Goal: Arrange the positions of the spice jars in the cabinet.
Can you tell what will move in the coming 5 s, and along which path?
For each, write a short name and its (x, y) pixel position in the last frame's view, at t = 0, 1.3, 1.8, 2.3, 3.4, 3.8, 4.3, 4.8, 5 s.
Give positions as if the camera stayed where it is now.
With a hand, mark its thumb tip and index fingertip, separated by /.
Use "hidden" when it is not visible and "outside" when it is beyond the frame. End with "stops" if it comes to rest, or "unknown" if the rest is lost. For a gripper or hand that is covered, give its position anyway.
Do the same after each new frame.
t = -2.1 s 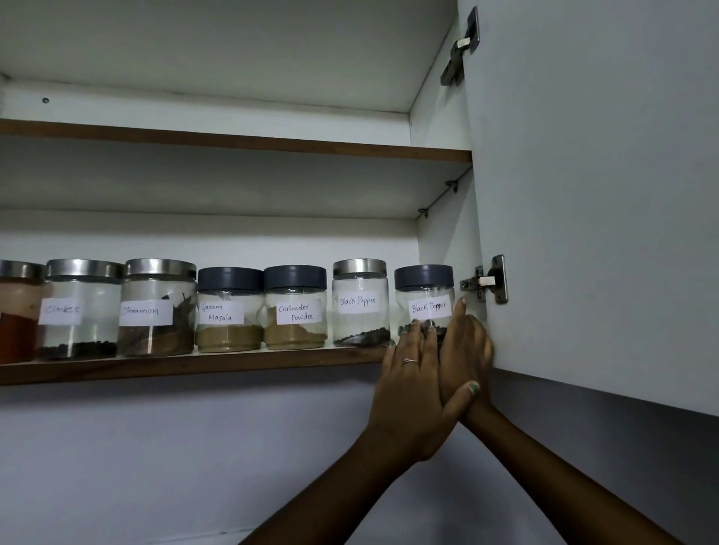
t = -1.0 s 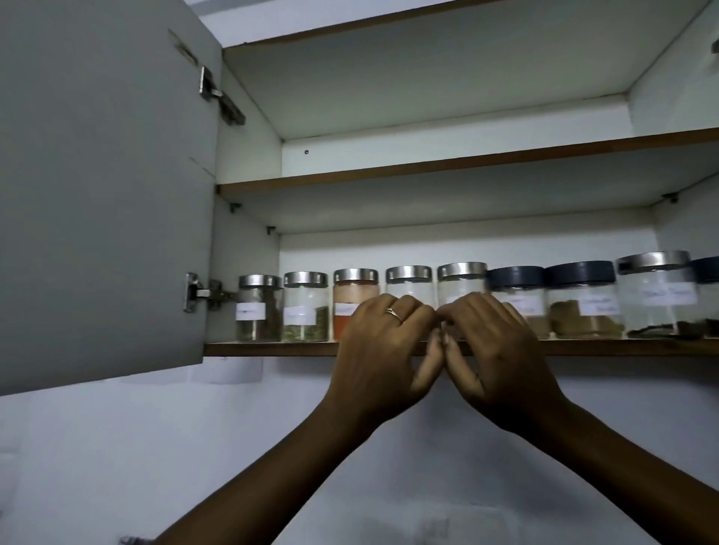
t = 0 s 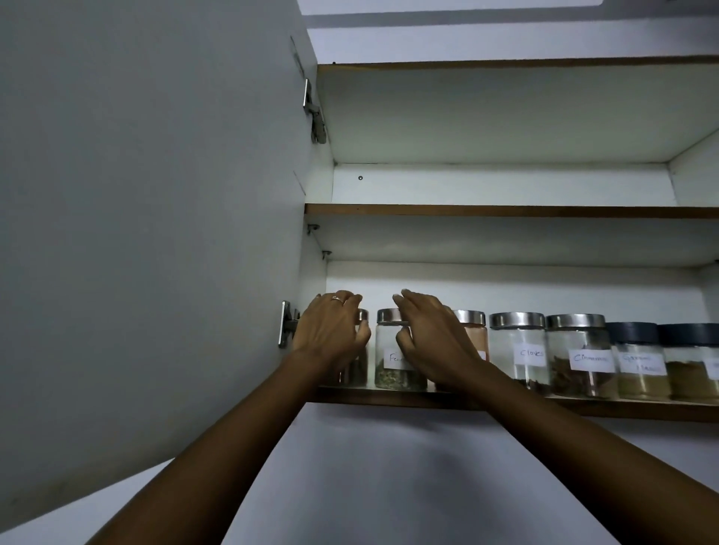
steel-lidded fennel jar: (401, 351) (382, 348) stops
red chilli powder jar: (469, 344) (469, 344) (469, 344) (469, 344) (469, 344) (459, 350) (456, 351) (438, 352) (431, 351)
steel-lidded cloves jar: (520, 352) (520, 352) (520, 352) (520, 352) (520, 352) (519, 352) (512, 354) (486, 353) (476, 353)
left hand: (366, 313)/(361, 288) (341, 327)/(350, 311) (338, 328)/(349, 315) (335, 331)/(347, 316) (435, 280)/(441, 278) (462, 311)/(469, 311) (459, 317)/(462, 321) (434, 322)/(439, 328) (423, 324)/(436, 327)
right hand: (401, 324)/(394, 289) (388, 328)/(380, 314) (379, 334)/(374, 320) (376, 337)/(370, 323) (462, 270)/(446, 263) (526, 311)/(507, 301) (524, 318)/(507, 321) (498, 322)/(482, 322) (484, 325)/(471, 323)

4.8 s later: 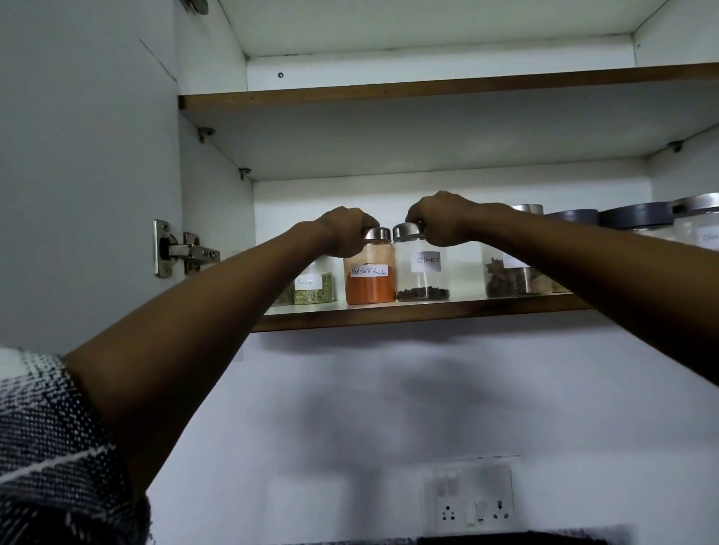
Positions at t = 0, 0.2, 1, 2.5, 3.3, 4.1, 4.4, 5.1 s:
red chilli powder jar: (370, 267) (365, 269) (354, 273) (367, 271) stops
steel-lidded cloves jar: (420, 263) (412, 266) (392, 270) stops
steel-lidded cinnamon jar: (515, 256) (515, 256) (515, 256) (515, 256) (514, 255) (482, 260) (458, 264) (439, 267)
dark-lidded garam masala jar: (574, 247) (574, 247) (574, 247) (574, 247) (602, 251) (555, 258) (521, 262) (493, 267)
left hand: (360, 234)/(368, 241) (352, 239)/(368, 242) (356, 258)/(359, 244) (481, 173)/(498, 168) (522, 208)/(526, 211) (477, 222)/(491, 216) (443, 238)/(463, 224) (415, 251)/(439, 228)
right hand: (429, 225)/(414, 229) (417, 232)/(406, 232) (395, 247)/(390, 244) (580, 157)/(551, 174) (610, 209)/(573, 216) (549, 233)/(532, 229) (520, 241)/(504, 240) (488, 249)/(478, 249)

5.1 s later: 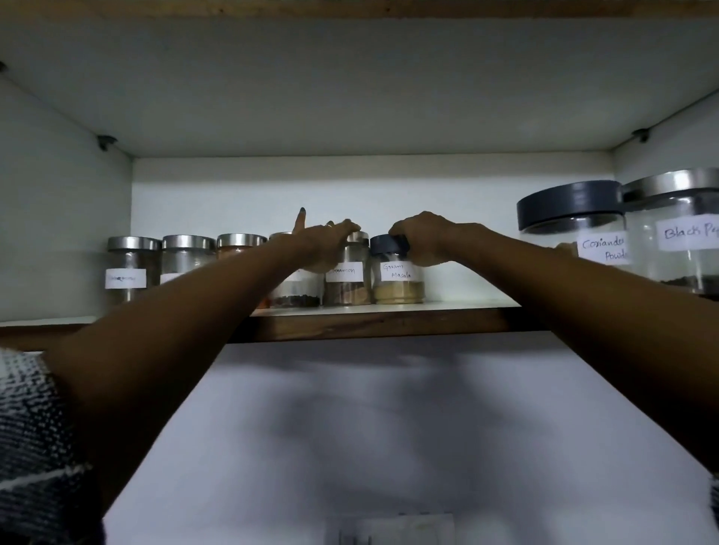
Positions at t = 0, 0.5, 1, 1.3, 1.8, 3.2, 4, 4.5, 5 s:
dark-lidded coriander powder jar: (575, 239) (575, 239) (575, 239) (576, 250) (556, 252) (448, 269) (452, 263) stops
steel-lidded black pepper jar: (677, 234) (677, 234) (677, 234) (677, 234) (684, 236) (502, 265) (500, 268) (511, 263) (511, 263)
left hand: (316, 249)/(353, 222) (382, 200)/(391, 187) (552, 142)/(555, 132) (625, 178)/(621, 157) (560, 201)/(574, 200) (444, 263)/(460, 225) (469, 231)/(476, 183) (662, 197)/(662, 159) outside
right hand: (407, 250)/(398, 250) (426, 211)/(415, 211) (688, 92)/(656, 119) outside/(700, 144) outside/(667, 173) (524, 243)/(503, 235) (517, 237)/(494, 229) outside outside

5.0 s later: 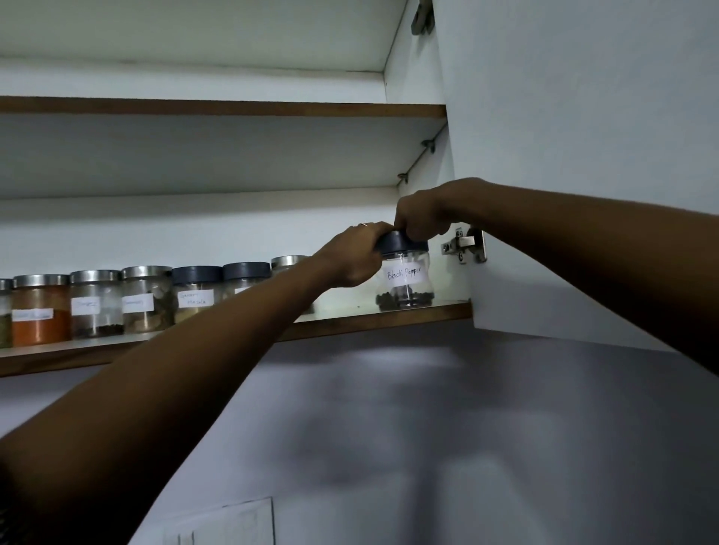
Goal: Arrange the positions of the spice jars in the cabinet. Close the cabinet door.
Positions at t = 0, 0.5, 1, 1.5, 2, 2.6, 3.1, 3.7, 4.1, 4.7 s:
dark-lidded black pepper jar: (402, 272) (374, 279) (349, 283) (343, 288) (337, 280) stops
wood-grain cabinet door with a white scuff: (590, 135) (590, 135) (590, 135) (590, 135) (590, 135) (590, 135) (590, 135) (590, 135) (618, 11) (557, 12)
left hand: (371, 248)/(390, 232) (335, 263)/(361, 242) (324, 273)/(341, 256) (316, 277)/(335, 245) (307, 245)/(314, 246) (350, 251)/(342, 267) (567, 282)/(507, 280) unknown
right hand: (416, 228)/(409, 238) (381, 256)/(379, 253) (358, 265)/(357, 260) (357, 270)/(341, 242) (373, 252)/(362, 253) (370, 239)/(360, 240) (570, 223)/(555, 229) unknown

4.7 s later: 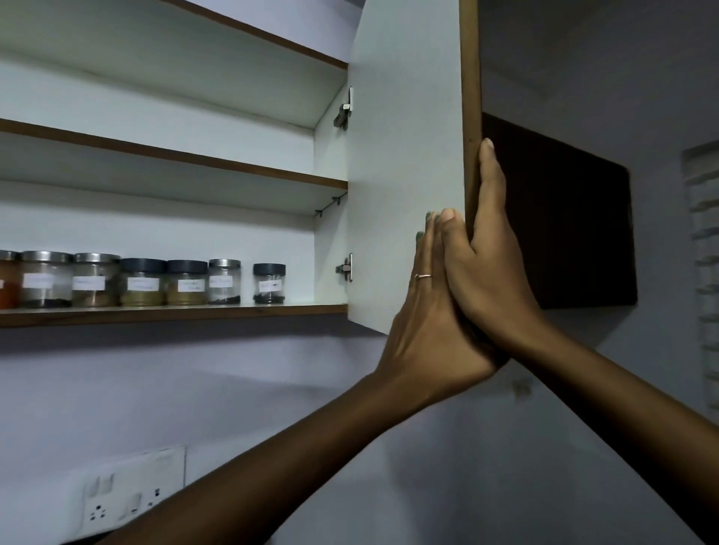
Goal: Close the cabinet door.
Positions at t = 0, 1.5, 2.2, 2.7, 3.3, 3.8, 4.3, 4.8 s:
wood-grain cabinet door with a white scuff: (407, 152) (238, 164) (252, 181) (227, 183) stops
left hand: (499, 338)/(462, 258) (131, 320)/(86, 262) (145, 321)/(128, 279) (143, 326)/(128, 279) (12, 361)/(31, 323) outside unknown
right hand: (452, 200)/(496, 131) (105, 307)/(122, 261) (160, 331)/(177, 297) (163, 338)/(171, 293) (79, 355)/(76, 336) outside unknown

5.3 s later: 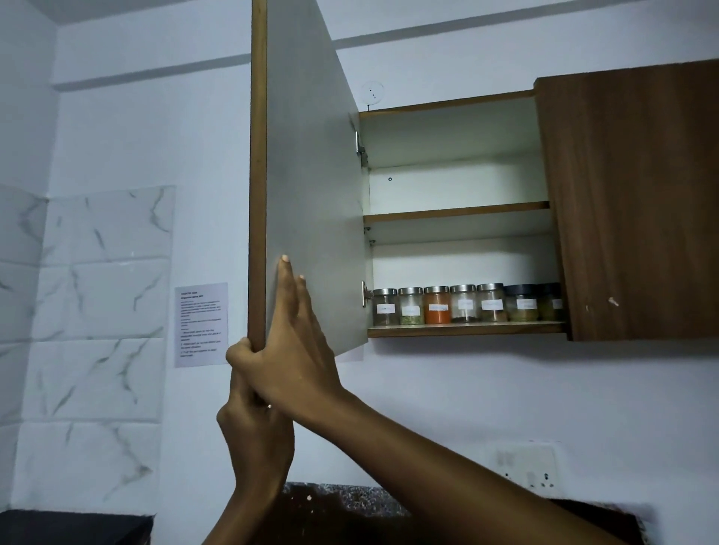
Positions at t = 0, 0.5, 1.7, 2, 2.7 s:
plain wood-grain cabinet door: (309, 185) (352, 187) (429, 203) (415, 208) (404, 209)
left hand: (278, 377)/(255, 344) (368, 396)/(362, 374) (551, 355)/(544, 310) (552, 356)/(539, 312) (540, 354)/(529, 313)
right hand: (238, 342)/(281, 252) (339, 336)/(373, 245) (578, 335)/(587, 306) (573, 332)/(581, 305) (558, 338)/(566, 313)

